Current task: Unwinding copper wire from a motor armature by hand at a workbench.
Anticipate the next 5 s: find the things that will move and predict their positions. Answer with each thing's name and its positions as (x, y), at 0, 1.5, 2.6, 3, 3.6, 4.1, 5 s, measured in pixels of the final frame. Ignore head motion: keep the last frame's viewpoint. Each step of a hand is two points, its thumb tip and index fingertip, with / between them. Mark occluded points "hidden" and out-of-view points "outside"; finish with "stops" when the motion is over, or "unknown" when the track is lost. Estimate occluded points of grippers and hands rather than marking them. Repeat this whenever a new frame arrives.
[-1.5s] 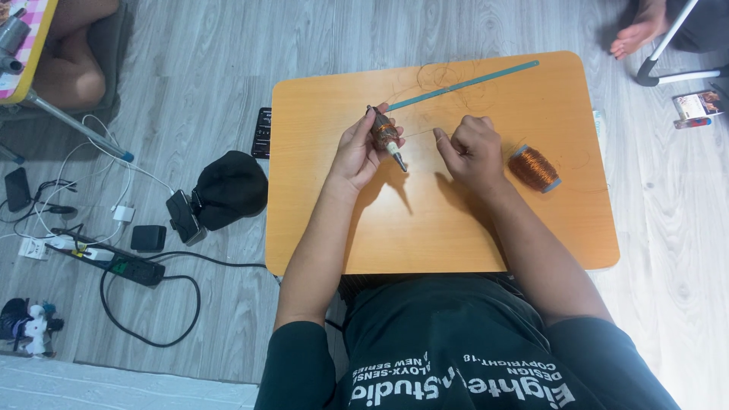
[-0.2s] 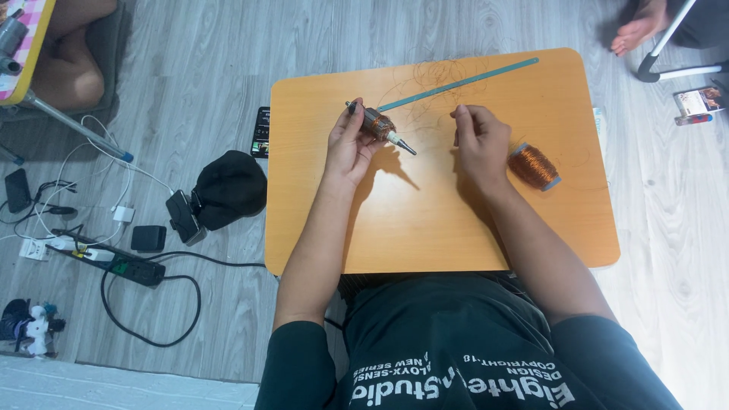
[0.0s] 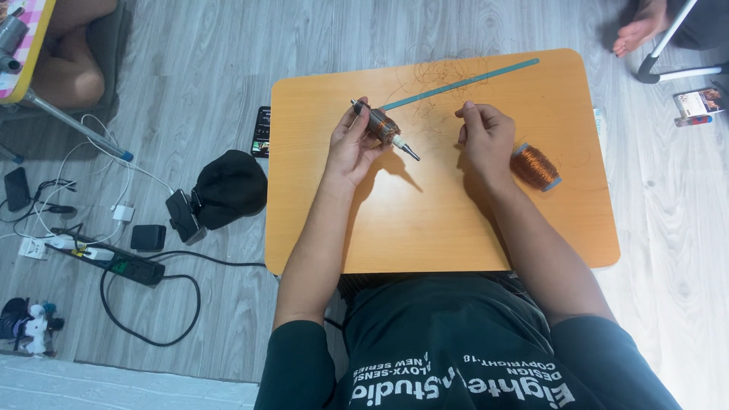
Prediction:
motor armature: (383, 128) (410, 133) (406, 154) (374, 116) (385, 118) (396, 124) (346, 103)
loose thin copper wire: (440, 89) (445, 92) (453, 94) (437, 92) (443, 86) (445, 102) (472, 104)
left hand: (365, 109)/(366, 100) (398, 125)/(403, 130) (403, 145)/(403, 151) (366, 105)/(376, 120) (389, 120)/(383, 125) (388, 120)/(391, 127) (338, 99)/(338, 116)
right hand: (466, 105)/(455, 115) (425, 128)/(432, 137) (489, 93)/(492, 103) (487, 91)/(494, 103) (415, 140)/(411, 111) (422, 137)/(427, 137) (486, 90)/(485, 91)

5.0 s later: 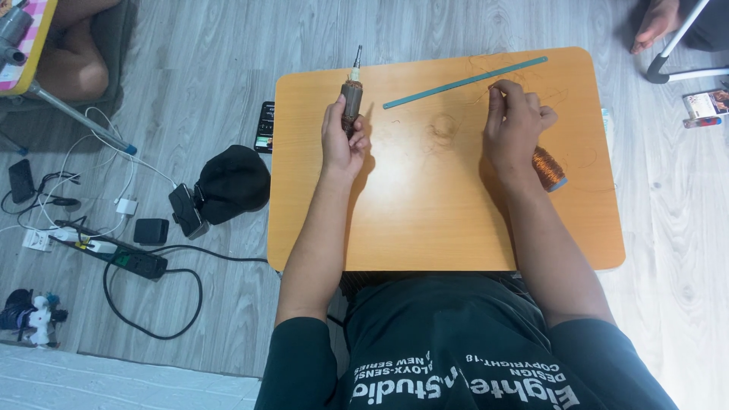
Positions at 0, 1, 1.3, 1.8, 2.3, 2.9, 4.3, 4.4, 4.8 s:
motor armature: (351, 100) (393, 131) stops
loose thin copper wire: (478, 102) (469, 101) (467, 102) (453, 110) (465, 92) (439, 86) (410, 110) (400, 103) (413, 109)
left hand: (343, 95)/(343, 113) (399, 145)/(383, 129) (400, 147)/(384, 129) (421, 138)/(425, 130) (333, 99)/(344, 105) (279, 109)/(272, 95) (370, 116)/(347, 82) (383, 121)/(369, 87) (383, 122)/(393, 106)
right hand: (493, 89)/(492, 89) (477, 99)/(476, 95) (475, 102)/(472, 96) (466, 107)/(458, 106) (491, 92)/(485, 98) (580, 40)/(561, 47) (432, 125)/(431, 121) (428, 127)/(430, 106) (452, 102)/(441, 109)

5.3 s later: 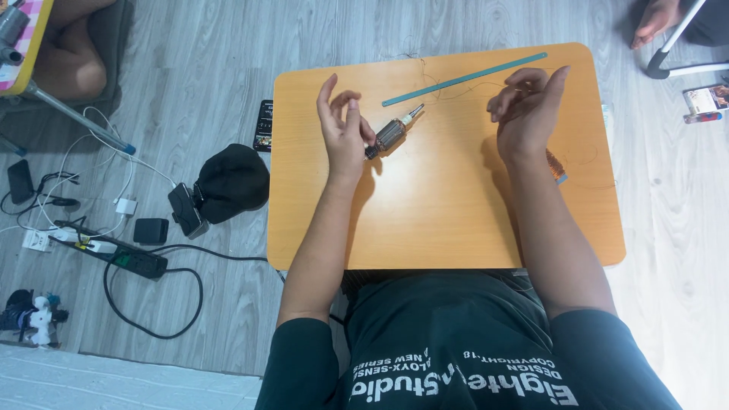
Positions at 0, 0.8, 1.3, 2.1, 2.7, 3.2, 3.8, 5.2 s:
loose thin copper wire: (439, 89) (400, 104) (404, 112) (415, 117) (431, 112) (422, 115) (422, 125) (411, 88)
left hand: (352, 102)/(337, 77) (382, 136)/(400, 130) (401, 188)/(413, 155) (410, 124)/(413, 115) (371, 107)/(377, 106) (384, 111)/(389, 108) (414, 134)/(419, 127) (344, 96)/(356, 93)
right hand: (567, 71)/(511, 87) (438, 121)/(439, 82) (413, 117)/(414, 111) (425, 120)/(424, 115) (452, 100)/(448, 93) (435, 112)/(434, 109) (433, 116)/(430, 110) (498, 74)/(494, 72)

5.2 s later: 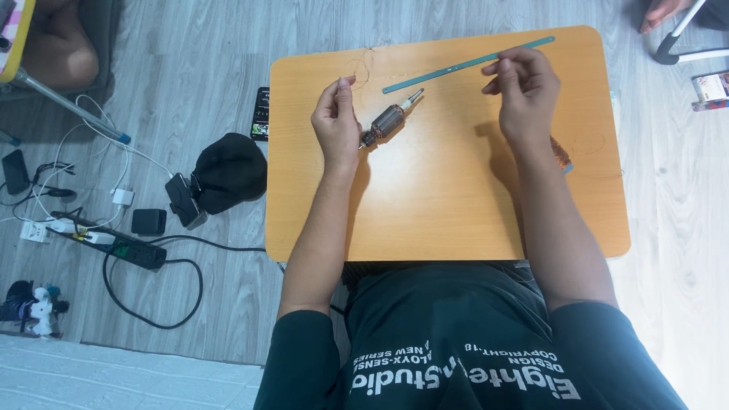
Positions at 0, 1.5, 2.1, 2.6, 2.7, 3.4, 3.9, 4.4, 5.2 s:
loose thin copper wire: (412, 74) (423, 69) (361, 81) (372, 84) (376, 85) (413, 88) (402, 78) (401, 73) (406, 85)
left hand: (342, 83)/(355, 80) (331, 81)/(349, 87) (354, 90)/(353, 107) (393, 104)/(383, 111) (397, 110)/(390, 110) (393, 109)/(400, 88) (360, 93)/(374, 93) (359, 90)/(372, 93) (394, 113)/(419, 100)
right hand: (504, 60)/(499, 57) (654, 9)/(650, 22) (530, 58)/(528, 32) (395, 136)/(402, 128) (392, 129)/(398, 115) (465, 74)/(463, 76) (503, 61)/(498, 68) (501, 64)/(503, 79) (425, 108)/(421, 106)

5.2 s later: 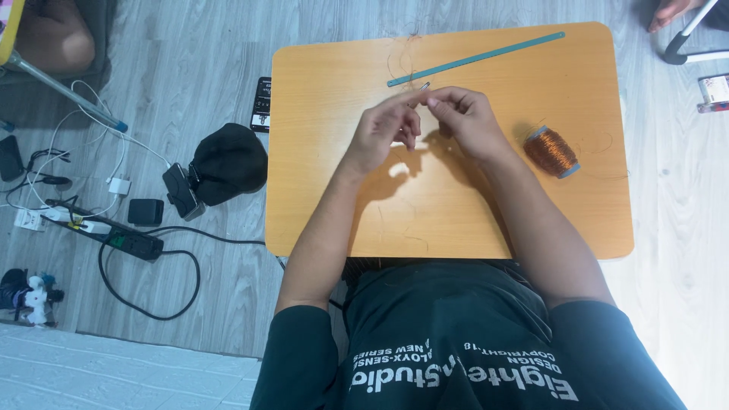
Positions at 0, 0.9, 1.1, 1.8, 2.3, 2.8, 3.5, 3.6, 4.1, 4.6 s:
loose thin copper wire: (412, 77) (413, 82) (415, 79) (415, 79) (414, 79) (421, 73) (431, 72) (438, 65) (471, 67) (508, 69)
left hand: (400, 106)/(425, 94) (417, 106)/(422, 102) (412, 103)/(419, 97) (413, 103)/(420, 95) (414, 106)/(421, 100) (399, 112)/(402, 109) (392, 109)/(397, 103) (399, 107)/(405, 99) (375, 105)/(386, 93) (373, 90)/(361, 70)
right hand: (430, 102)/(426, 100) (424, 116)/(423, 107) (431, 105)/(430, 91) (439, 102)/(429, 96) (435, 117)/(432, 110) (457, 82)/(456, 82) (535, 45)/(533, 49) (559, 33)/(556, 36) (633, 41)/(649, 7) (574, 90)/(607, 66)

